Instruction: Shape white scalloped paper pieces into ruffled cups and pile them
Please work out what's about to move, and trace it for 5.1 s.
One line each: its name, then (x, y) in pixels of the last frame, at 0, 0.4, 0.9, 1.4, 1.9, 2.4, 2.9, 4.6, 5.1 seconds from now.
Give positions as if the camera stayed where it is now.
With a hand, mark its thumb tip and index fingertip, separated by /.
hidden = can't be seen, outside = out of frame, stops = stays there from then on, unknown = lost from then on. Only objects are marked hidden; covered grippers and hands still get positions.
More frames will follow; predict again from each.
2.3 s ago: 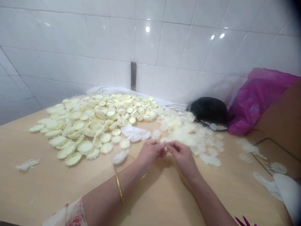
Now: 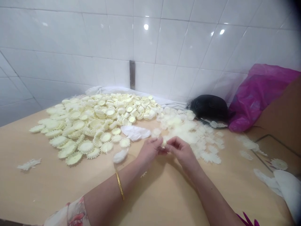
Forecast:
left hand: (166, 138)/(165, 145) (167, 137)/(169, 145) (169, 146)/(164, 146) (168, 145)/(163, 146) (166, 138)/(164, 143) (165, 141)/(159, 146) (170, 145)/(165, 148) unknown
right hand: (165, 145)/(168, 147) (168, 142)/(171, 148) (173, 138)/(173, 145) (172, 139)/(173, 147) (172, 139)/(175, 148) (171, 140)/(170, 146) (167, 141)/(166, 147) (125, 158)/(119, 158) (111, 159)/(117, 164)

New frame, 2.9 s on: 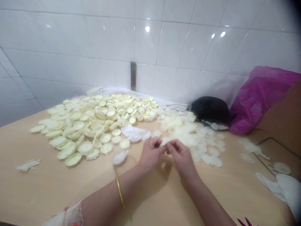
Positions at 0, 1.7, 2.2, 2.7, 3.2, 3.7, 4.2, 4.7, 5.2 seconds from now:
small stack of scalloped paper pieces: (164, 143) hidden hidden (150, 141) (154, 142) (165, 145) (167, 143) (162, 141) (163, 141)
right hand: (168, 143)/(167, 149) (125, 160)/(118, 160) (111, 160)/(117, 166) (150, 136)/(146, 139) (159, 154)/(150, 145) (165, 143)/(164, 146) (169, 141)/(173, 152) (166, 148)/(161, 148) (171, 142)/(169, 142)

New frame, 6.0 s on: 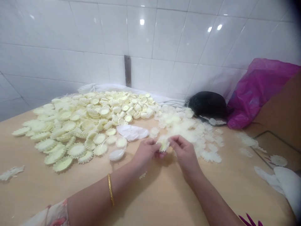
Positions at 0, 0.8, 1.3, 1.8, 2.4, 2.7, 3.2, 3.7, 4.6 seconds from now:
small stack of scalloped paper pieces: (164, 145) (161, 142) (159, 144) (160, 149) (162, 144) (164, 147) (160, 143) (158, 150) (161, 144)
right hand: (169, 139)/(169, 143) (187, 133)/(189, 130) (162, 145)/(163, 148) (162, 146)/(166, 151) (162, 146)/(164, 148) (169, 141)/(172, 149) (178, 136)/(181, 138) (161, 146)/(159, 147) (163, 145)/(162, 147)

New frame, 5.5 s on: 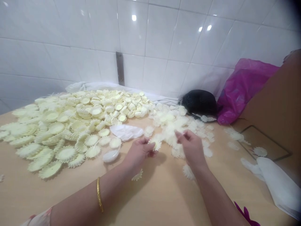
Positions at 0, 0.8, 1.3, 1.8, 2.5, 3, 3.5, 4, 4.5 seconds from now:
small stack of scalloped paper pieces: (156, 143) (152, 150) (155, 148) (155, 142) (157, 141) (153, 142) (154, 144) (155, 147) (157, 147)
left hand: (158, 144)/(154, 144) (158, 141)/(149, 148) (157, 138)/(156, 146) (157, 144)/(153, 145) (156, 143)/(154, 147) (154, 141)/(150, 144) (158, 142)/(148, 147) (158, 141)/(154, 147) (157, 145)/(153, 146)
right hand: (176, 131)/(180, 139) (154, 148)/(155, 149) (157, 147)/(158, 151) (159, 143)/(157, 147) (164, 140)/(166, 148) (176, 134)/(180, 132) (157, 146)/(155, 147) (158, 146)/(157, 150) (164, 145)/(162, 150)

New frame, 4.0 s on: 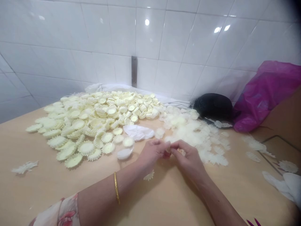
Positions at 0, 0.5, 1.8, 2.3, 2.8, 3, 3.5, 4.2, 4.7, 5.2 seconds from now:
small stack of scalloped paper pieces: (168, 148) (170, 148) (163, 141) (168, 143) (169, 144) (170, 146) (167, 150) (172, 146) (172, 150) (175, 148)
left hand: (172, 143)/(167, 148) (170, 146)/(166, 147) (165, 140)/(160, 144) (169, 143)/(163, 144) (170, 145)/(165, 146) (170, 147)/(167, 148) (171, 144)/(165, 149) (174, 148)/(169, 148) (172, 149)/(168, 150) (175, 143)/(171, 151)
right hand: (172, 148)/(170, 151) (177, 147)/(174, 152) (186, 138)/(188, 147) (181, 143)/(184, 146) (183, 141)/(185, 144) (190, 139)/(189, 134) (170, 149)/(169, 152) (175, 146)/(174, 152) (174, 144)/(173, 145) (177, 140)/(176, 152)

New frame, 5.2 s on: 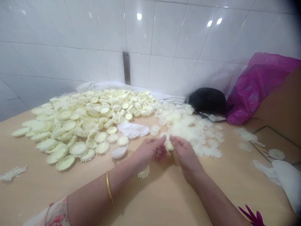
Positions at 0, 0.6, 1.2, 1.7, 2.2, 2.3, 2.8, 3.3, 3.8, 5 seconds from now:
small stack of scalloped paper pieces: (168, 144) (165, 139) (165, 143) (161, 143) (162, 147) (164, 146) (165, 141) (166, 140) (163, 140) (168, 146)
left hand: (169, 139)/(165, 148) (169, 144)/(162, 143) (166, 140)/(163, 142) (163, 139)/(154, 144) (165, 138)/(160, 144) (166, 139)/(159, 144) (164, 140)/(156, 144) (166, 142)/(159, 146) (164, 138)/(156, 142) (167, 142)/(163, 147)
right hand: (170, 136)/(170, 148) (170, 137)/(171, 146) (170, 140)/(173, 148) (166, 143)/(163, 148) (164, 145)/(163, 149) (166, 143)/(165, 147) (170, 139)/(172, 143) (166, 140)/(170, 147) (185, 133)/(187, 126) (173, 141)/(172, 146)

